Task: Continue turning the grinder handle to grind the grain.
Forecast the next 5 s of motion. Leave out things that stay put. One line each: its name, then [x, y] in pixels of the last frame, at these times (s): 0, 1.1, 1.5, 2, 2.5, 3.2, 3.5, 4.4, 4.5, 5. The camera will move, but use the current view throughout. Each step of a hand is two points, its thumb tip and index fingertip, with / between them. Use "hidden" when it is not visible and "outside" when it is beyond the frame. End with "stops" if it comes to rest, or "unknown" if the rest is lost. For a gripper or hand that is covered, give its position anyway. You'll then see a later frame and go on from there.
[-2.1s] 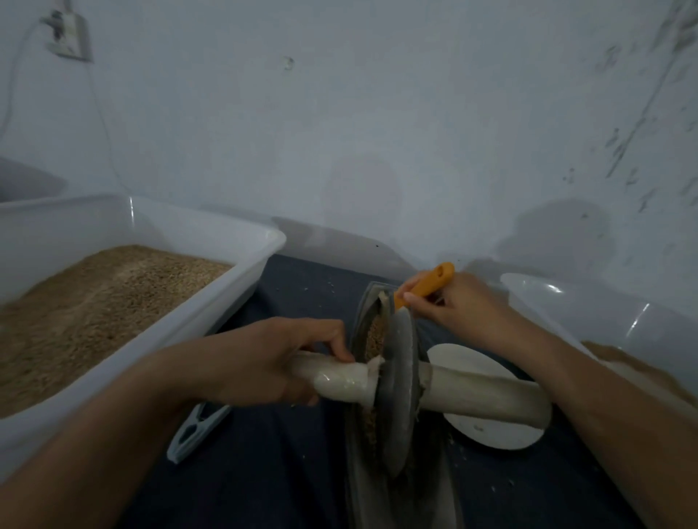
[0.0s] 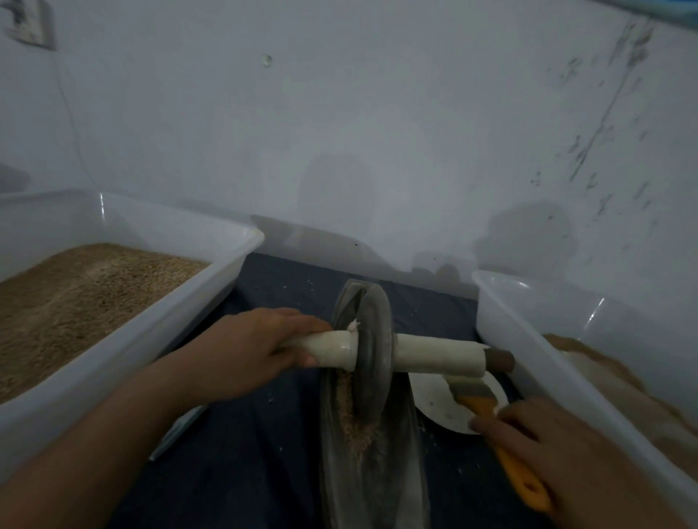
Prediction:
metal grinding wheel with white handles: [373, 353] [377, 359] [375, 353] [379, 383] [375, 350] [376, 342] [383, 393] [375, 362] [371, 340] [381, 385]
orange-handled brush: [496, 436] [478, 432] stops
left hand: [321, 355]/[345, 324] [317, 362]/[349, 324] [320, 351]/[347, 317] [313, 388]/[351, 358] [319, 352]/[346, 311] [322, 344]/[346, 304] [316, 390]/[360, 353] [322, 364]/[354, 328] [318, 343]/[342, 303] [318, 387]/[355, 358]
right hand: [538, 390]/[501, 306] [413, 376]/[411, 343] [410, 354]/[402, 323] [417, 406]/[425, 384] [405, 360]/[403, 339] [406, 349]/[404, 328] [429, 428]/[449, 404] [415, 367]/[399, 347] [413, 343]/[396, 309] [416, 406]/[411, 372]

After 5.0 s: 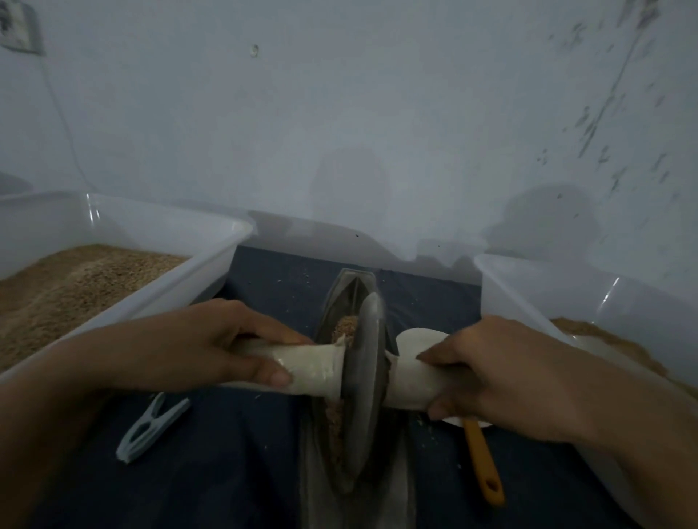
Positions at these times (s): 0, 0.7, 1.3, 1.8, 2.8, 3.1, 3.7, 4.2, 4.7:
metal grinding wheel with white handles: [365, 378] [369, 385] [365, 364] [363, 328] [365, 361] [362, 360] [366, 384] [369, 336] [362, 345]
left hand: [294, 382]/[336, 350] [296, 381]/[335, 354] [301, 367]/[333, 335] [306, 332]/[323, 292] [302, 372]/[336, 333] [305, 362]/[334, 329] [292, 382]/[329, 359] [311, 341]/[333, 303] [307, 341]/[332, 312]
right hand: [405, 399]/[402, 363] [410, 407]/[401, 369] [401, 379]/[394, 352] [406, 332]/[390, 302] [406, 384]/[388, 349] [403, 369]/[391, 347] [410, 409]/[396, 369] [402, 345]/[391, 319] [408, 346]/[385, 322]

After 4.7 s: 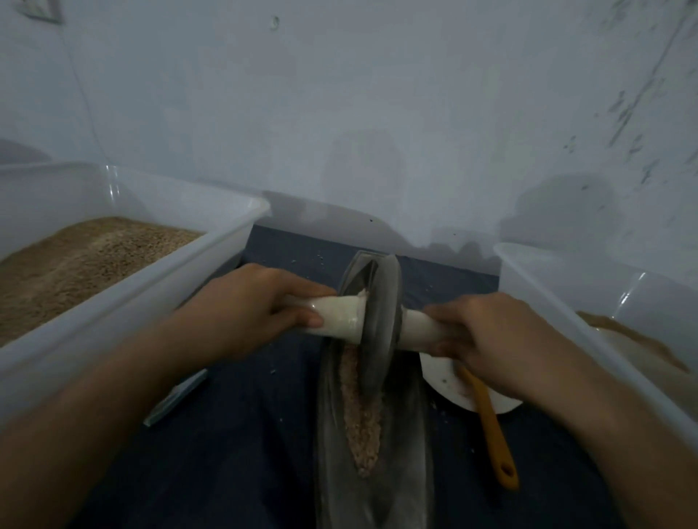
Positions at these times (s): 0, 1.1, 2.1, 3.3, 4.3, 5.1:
metal grinding wheel with white handles: [380, 325] [382, 333] [384, 366] [382, 316] [385, 364] [382, 366]
left hand: [325, 318]/[351, 290] [325, 333]/[351, 307] [312, 351]/[345, 342] [326, 316]/[344, 281] [315, 353]/[347, 334] [312, 359]/[345, 342]
right hand: [426, 329]/[402, 304] [421, 337]/[398, 312] [423, 380]/[409, 342] [414, 324]/[402, 297] [424, 372]/[403, 342] [419, 376]/[410, 350]

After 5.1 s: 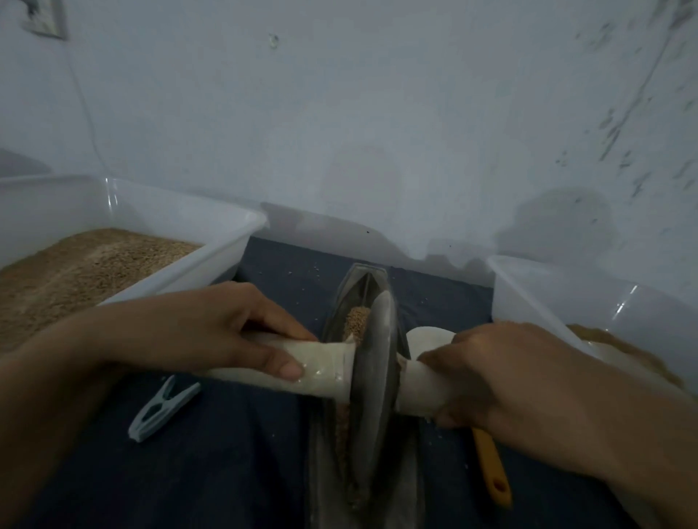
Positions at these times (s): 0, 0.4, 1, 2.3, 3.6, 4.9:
metal grinding wheel with white handles: [374, 382] [373, 325] [373, 357] [374, 368] [376, 324] [373, 374]
left hand: [304, 375]/[337, 357] [319, 318]/[333, 286] [316, 349]/[334, 339] [314, 359]/[339, 345] [318, 327]/[329, 290] [310, 365]/[334, 359]
right hand: [411, 391]/[403, 364] [412, 329]/[389, 288] [416, 355]/[384, 327] [413, 378]/[398, 356] [411, 330]/[393, 290] [410, 387]/[386, 351]

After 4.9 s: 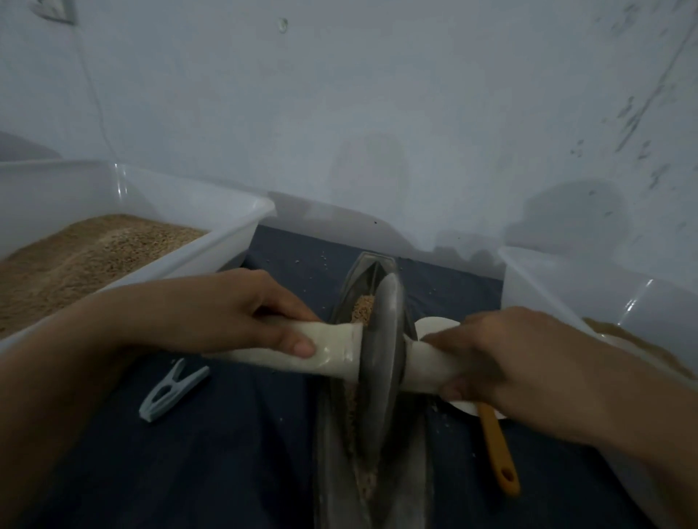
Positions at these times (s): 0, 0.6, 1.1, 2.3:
metal grinding wheel with white handles: [382, 360] [387, 366] [389, 317] [382, 363]
left hand: [319, 349]/[342, 344] [319, 357]/[350, 338] [333, 314]/[346, 277] [318, 357]/[343, 347]
right hand: [419, 374]/[395, 337] [423, 382]/[406, 349] [417, 320]/[398, 282] [427, 357]/[406, 323]

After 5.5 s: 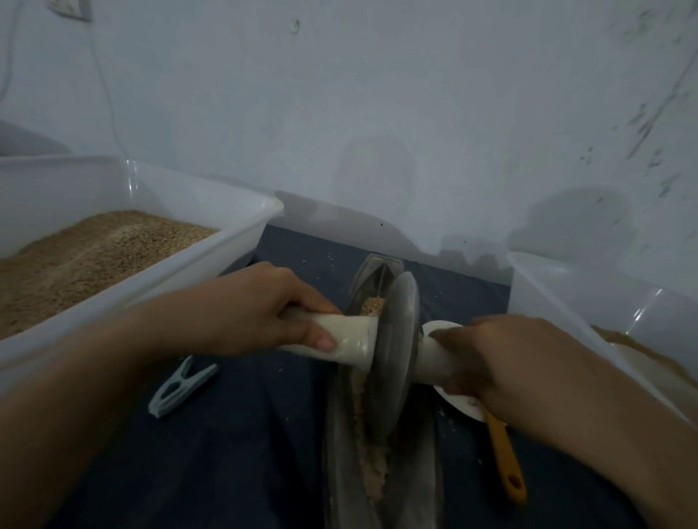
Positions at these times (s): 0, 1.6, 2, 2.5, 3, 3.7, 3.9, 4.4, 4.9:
metal grinding wheel with white handles: [395, 352] [392, 364] [392, 319] [386, 347] [397, 367] [398, 366] [394, 363] [392, 361] [393, 319]
left hand: [340, 345]/[360, 330] [332, 363]/[361, 345] [339, 324]/[355, 283] [333, 347]/[350, 337] [336, 356]/[364, 338] [336, 360]/[366, 339] [335, 359]/[364, 341] [334, 358]/[364, 333] [344, 320]/[362, 281]
right hand: [430, 357]/[410, 328] [422, 364]/[412, 334] [420, 324]/[402, 284] [421, 350]/[398, 326] [427, 398]/[415, 356] [429, 400]/[436, 381] [423, 385]/[410, 355] [426, 388]/[430, 381] [424, 328]/[401, 292]

